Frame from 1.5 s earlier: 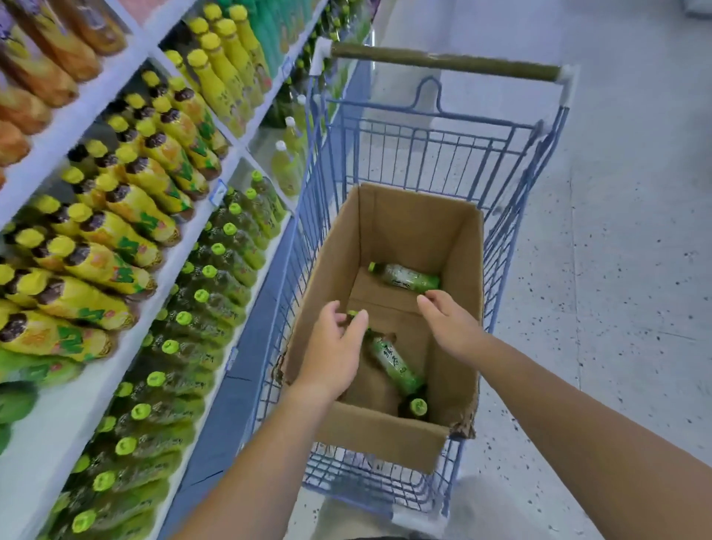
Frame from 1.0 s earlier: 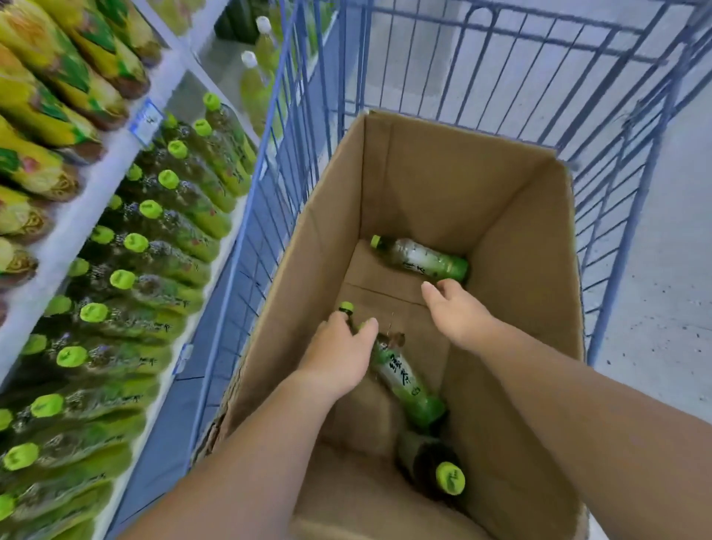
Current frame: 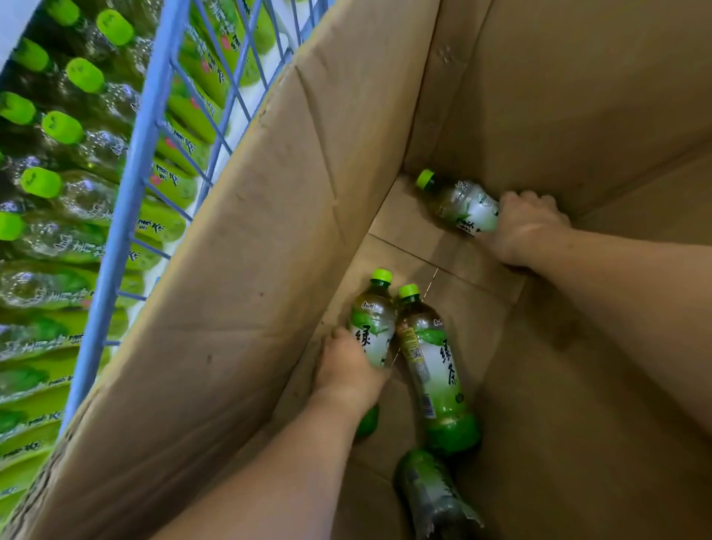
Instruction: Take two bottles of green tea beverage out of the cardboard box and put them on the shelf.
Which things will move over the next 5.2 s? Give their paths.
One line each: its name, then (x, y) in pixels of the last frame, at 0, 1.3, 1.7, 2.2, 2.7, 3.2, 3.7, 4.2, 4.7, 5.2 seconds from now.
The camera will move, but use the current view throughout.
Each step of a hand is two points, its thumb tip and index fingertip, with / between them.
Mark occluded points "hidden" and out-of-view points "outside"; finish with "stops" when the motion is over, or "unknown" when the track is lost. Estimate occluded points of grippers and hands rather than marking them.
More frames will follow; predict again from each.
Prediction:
green tea bottle with green cap: (476, 212) (528, 374) hidden hidden hidden hidden hidden outside outside outside
green tea bottle with green cap: (369, 345) (338, 349) hidden hidden hidden hidden hidden outside outside outside
left hand: (392, 370)/(351, 344) (393, 368)/(369, 367) unknown
right hand: (471, 234)/(507, 206) (445, 369)/(463, 353) unknown

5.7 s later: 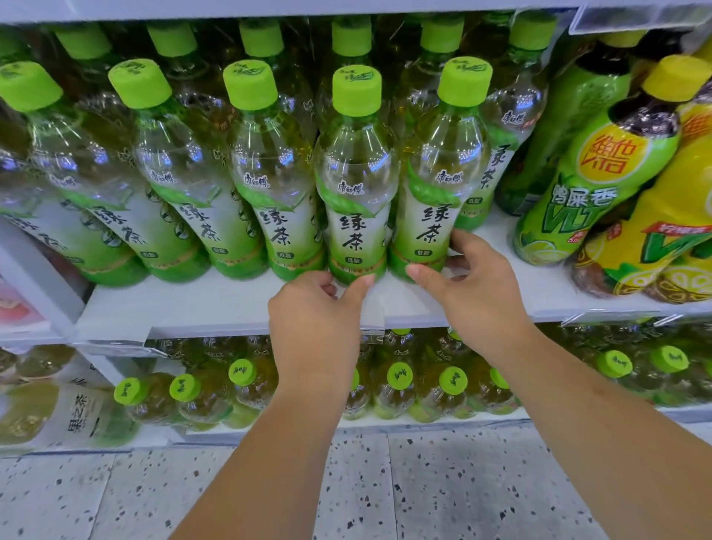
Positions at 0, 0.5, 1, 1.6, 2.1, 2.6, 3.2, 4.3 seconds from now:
left hand: (371, 269)/(344, 299) (373, 262)/(342, 294) (340, 264)/(334, 258) (223, 369)/(278, 340) unknown
right hand: (410, 264)/(428, 227) (406, 260)/(429, 226) (422, 267)/(445, 246) (514, 466)/(523, 406) unknown

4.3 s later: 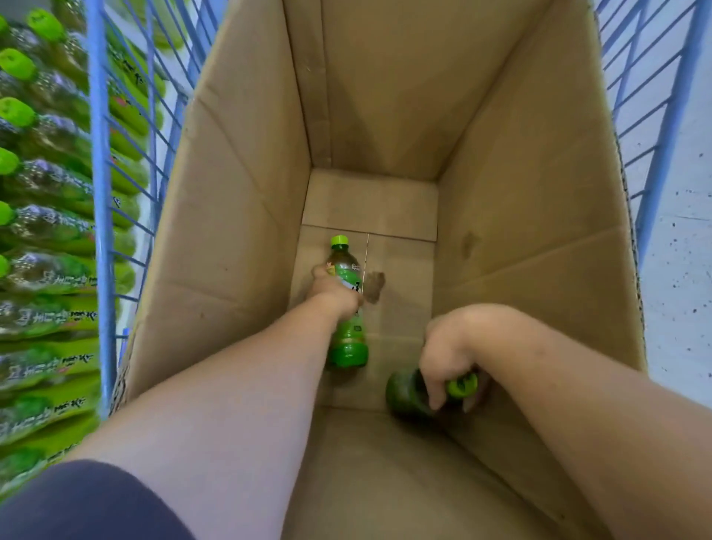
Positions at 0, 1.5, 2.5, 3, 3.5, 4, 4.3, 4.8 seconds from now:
green tea bottle with green cap: (346, 301) (307, 308) hidden hidden hidden hidden hidden hidden
green tea bottle with green cap: (428, 392) (391, 316) hidden hidden hidden hidden outside outside
left hand: (363, 300)/(324, 274) (338, 327)/(314, 312) unknown
right hand: (432, 398)/(437, 391) (363, 310)/(385, 310) unknown

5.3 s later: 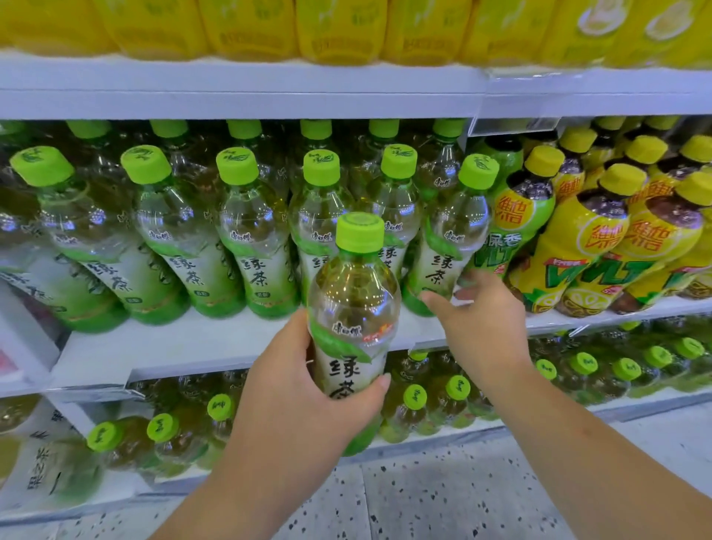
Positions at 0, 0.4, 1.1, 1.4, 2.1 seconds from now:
green tea bottle with green cap: (350, 334) (314, 351) (119, 304) outside (39, 283)
left hand: (393, 390)/(365, 328) (354, 401)/(329, 351) (161, 351)/(135, 298) (38, 337)/(20, 291) (77, 349)/(49, 331)
right hand: (425, 288)/(451, 276) (433, 284)/(438, 291) (79, 331)/(117, 261) outside/(10, 249) (39, 337)/(40, 302)

